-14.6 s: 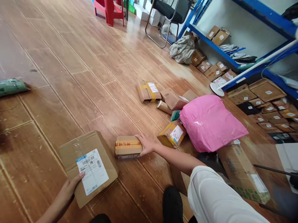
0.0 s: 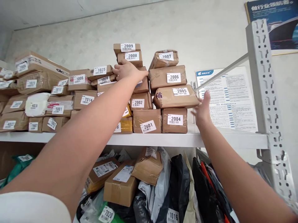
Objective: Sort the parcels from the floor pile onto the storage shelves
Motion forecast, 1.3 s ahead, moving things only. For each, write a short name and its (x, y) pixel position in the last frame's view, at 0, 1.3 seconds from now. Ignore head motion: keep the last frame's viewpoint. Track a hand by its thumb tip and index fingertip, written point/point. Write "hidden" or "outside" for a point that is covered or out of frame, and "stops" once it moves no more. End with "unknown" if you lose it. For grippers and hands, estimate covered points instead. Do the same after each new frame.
right hand: (208, 91)/(197, 96) (129, 92)/(141, 76)

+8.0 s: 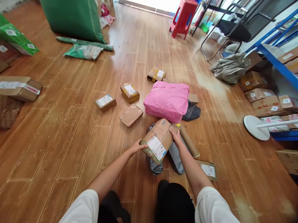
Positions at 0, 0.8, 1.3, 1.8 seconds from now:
cardboard box with green print: (158, 140) (57, 195) (43, 209) outside
left hand: (149, 145)/(144, 139) (86, 188)/(91, 194) (78, 189)/(78, 180) (42, 166)/(35, 166)
right hand: (170, 129)/(175, 129) (119, 180)/(118, 176) unknown

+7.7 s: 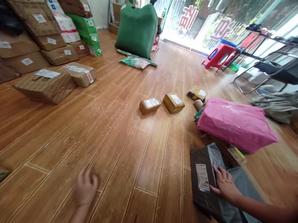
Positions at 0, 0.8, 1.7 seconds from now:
grey plastic mailer: (210, 181) (229, 187) (216, 166)
left hand: (105, 173)/(104, 160) (174, 144)/(178, 142) unknown
right hand: (211, 181)/(215, 164) (220, 186)/(219, 163) (218, 182)/(216, 164)

